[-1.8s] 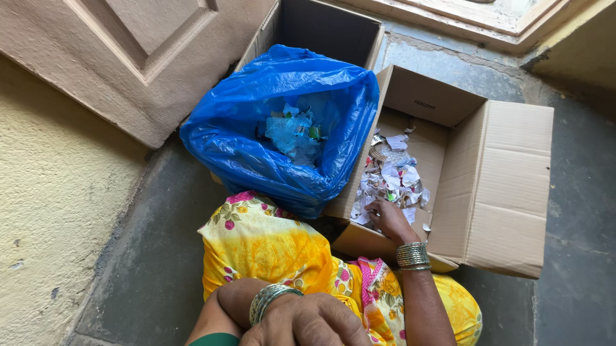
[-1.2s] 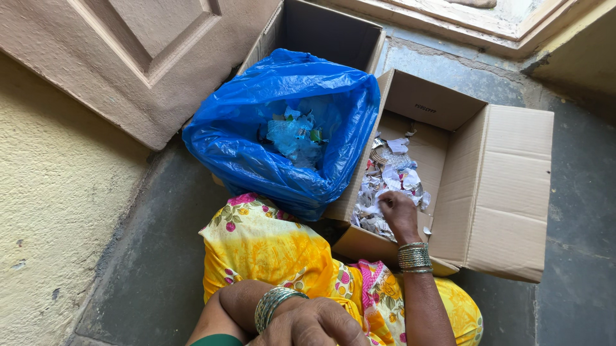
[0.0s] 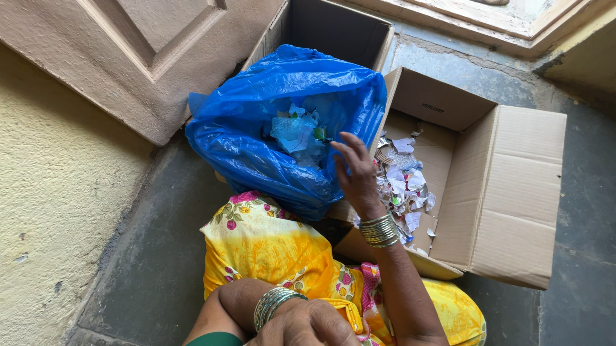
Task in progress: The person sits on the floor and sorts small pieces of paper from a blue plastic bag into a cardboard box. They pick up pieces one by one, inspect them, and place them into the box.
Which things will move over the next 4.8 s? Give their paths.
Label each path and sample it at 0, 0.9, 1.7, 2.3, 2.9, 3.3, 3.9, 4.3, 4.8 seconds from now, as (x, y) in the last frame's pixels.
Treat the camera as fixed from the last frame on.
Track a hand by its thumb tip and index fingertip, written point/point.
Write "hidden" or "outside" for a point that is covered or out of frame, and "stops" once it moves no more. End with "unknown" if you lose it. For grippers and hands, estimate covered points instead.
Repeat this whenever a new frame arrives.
green scrap: (396, 201) hidden (407, 199) (420, 202) (410, 202) (414, 201) (423, 197) (420, 193) (416, 188)
left hand: (320, 345)/outside outside (396, 173)/(395, 152) (397, 177)/(397, 159) (397, 177)/(401, 165) (399, 179)/(402, 172) (404, 184)/(404, 177) (404, 189)/(404, 170) (398, 172)/(399, 171)
right hand: (335, 156)/(334, 142) (375, 201)/(375, 187) (415, 191)/(412, 181) (428, 192)/(426, 182) (414, 190)/(411, 185) (415, 188)/(413, 184) (415, 185)/(417, 179) (415, 179)/(419, 172) (422, 180)/(425, 172)

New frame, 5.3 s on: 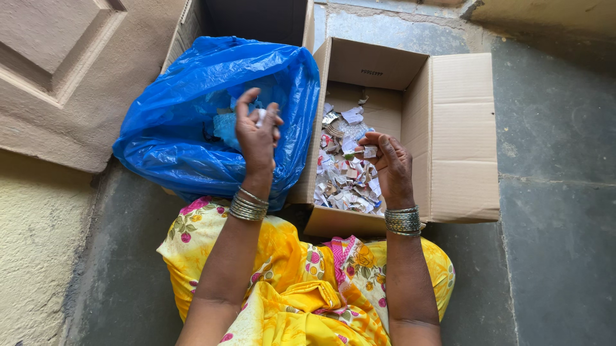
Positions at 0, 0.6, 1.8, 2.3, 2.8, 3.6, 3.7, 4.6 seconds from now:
small square white paper scrap: (370, 151) (369, 151) (363, 152) (362, 152) (356, 152) (347, 157) (345, 158) hidden
grey-brown cardboard scrap: hidden hidden (288, 120) (270, 111) (294, 120) hidden hidden hidden
left hand: (276, 106)/(262, 92) (339, 152)/(341, 152) (285, 118)/(284, 99) (267, 106)/(265, 102) (288, 116)/(287, 111) (341, 165)/(336, 156) (339, 160)/(334, 157) (327, 155)/(322, 147)
right hand: (385, 139)/(370, 135) (391, 140)/(371, 135) (378, 142)/(363, 137) (375, 143)/(363, 139) (376, 142)/(363, 130) (366, 152)/(351, 132) (364, 152)/(347, 134) (346, 174)/(339, 166)

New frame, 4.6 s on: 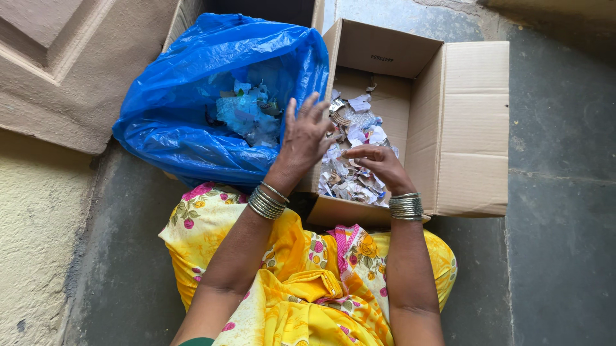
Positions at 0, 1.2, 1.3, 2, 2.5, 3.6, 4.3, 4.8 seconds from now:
tan paper scrap: hidden hidden hidden hidden hidden hidden (341, 150) (308, 111)
left hand: (335, 141)/(330, 132) (335, 140)/(329, 130) (340, 143)/(332, 134) (313, 114)/(307, 95) (341, 155)/(343, 135) (292, 107)/(277, 90) (340, 153)/(335, 140) (301, 111)/(297, 111)
right hand: (354, 161)/(347, 152) (357, 160)/(352, 149) (359, 160)/(353, 149) (336, 176)/(332, 167) (360, 157)/(357, 148) (345, 174)/(338, 166) (355, 161)/(350, 151) (358, 159)/(355, 151)

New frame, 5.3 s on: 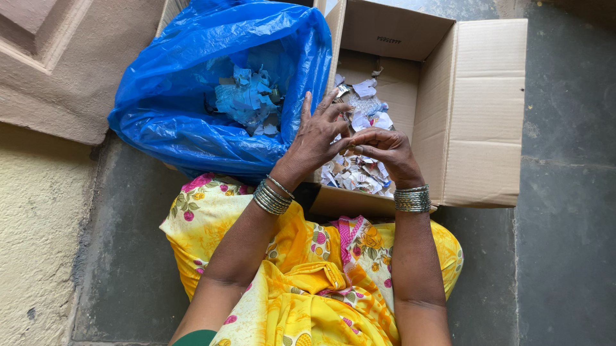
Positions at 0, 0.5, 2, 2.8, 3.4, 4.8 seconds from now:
left hand: (352, 143)/(343, 141) (318, 107)/(302, 96) (341, 139)/(336, 136) (295, 105)/(284, 95) (333, 128)/(326, 128) (321, 134)/(319, 126)
right hand: (359, 150)/(354, 141) (361, 144)/(359, 135) (362, 141)/(360, 131) (370, 131)/(369, 123) (365, 135)/(362, 127) (349, 171)/(326, 169)

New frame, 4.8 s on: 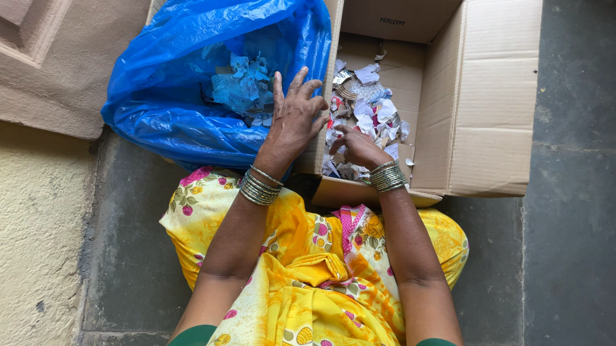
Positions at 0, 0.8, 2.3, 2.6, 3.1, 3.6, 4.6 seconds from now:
left hand: (325, 119)/(323, 110) (318, 103)/(313, 103) (290, 80)/(284, 75) (301, 89)/(297, 74) (329, 120)/(332, 117) (335, 129)/(343, 124) (355, 132)/(356, 123)
right hand: (355, 156)/(331, 154) (348, 152)/(332, 150) (350, 160)/(336, 154) (348, 161)/(337, 161) (350, 158)/(336, 157) (346, 151)/(337, 145) (355, 135)/(365, 122)

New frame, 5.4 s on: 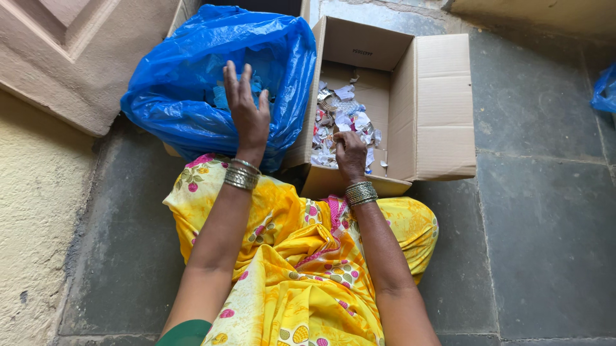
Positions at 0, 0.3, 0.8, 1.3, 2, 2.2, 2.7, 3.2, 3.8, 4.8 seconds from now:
left hand: (265, 87)/(253, 67) (303, 185)/(294, 181) (301, 195)/(297, 188) (300, 200)/(299, 194) (300, 207)/(297, 206) (302, 211)/(300, 211) (309, 215)/(306, 216) (313, 214)/(311, 213) (314, 217)/(312, 209) (317, 204)/(310, 200)
right hand: (339, 138)/(337, 136) (337, 132)/(335, 125) (307, 131)/(299, 117) (331, 185)/(337, 167) (305, 188)/(306, 183) (295, 205)/(294, 205) (288, 210)/(287, 211) (283, 212)/(281, 213) (283, 212)/(279, 212) (299, 181)/(289, 181)

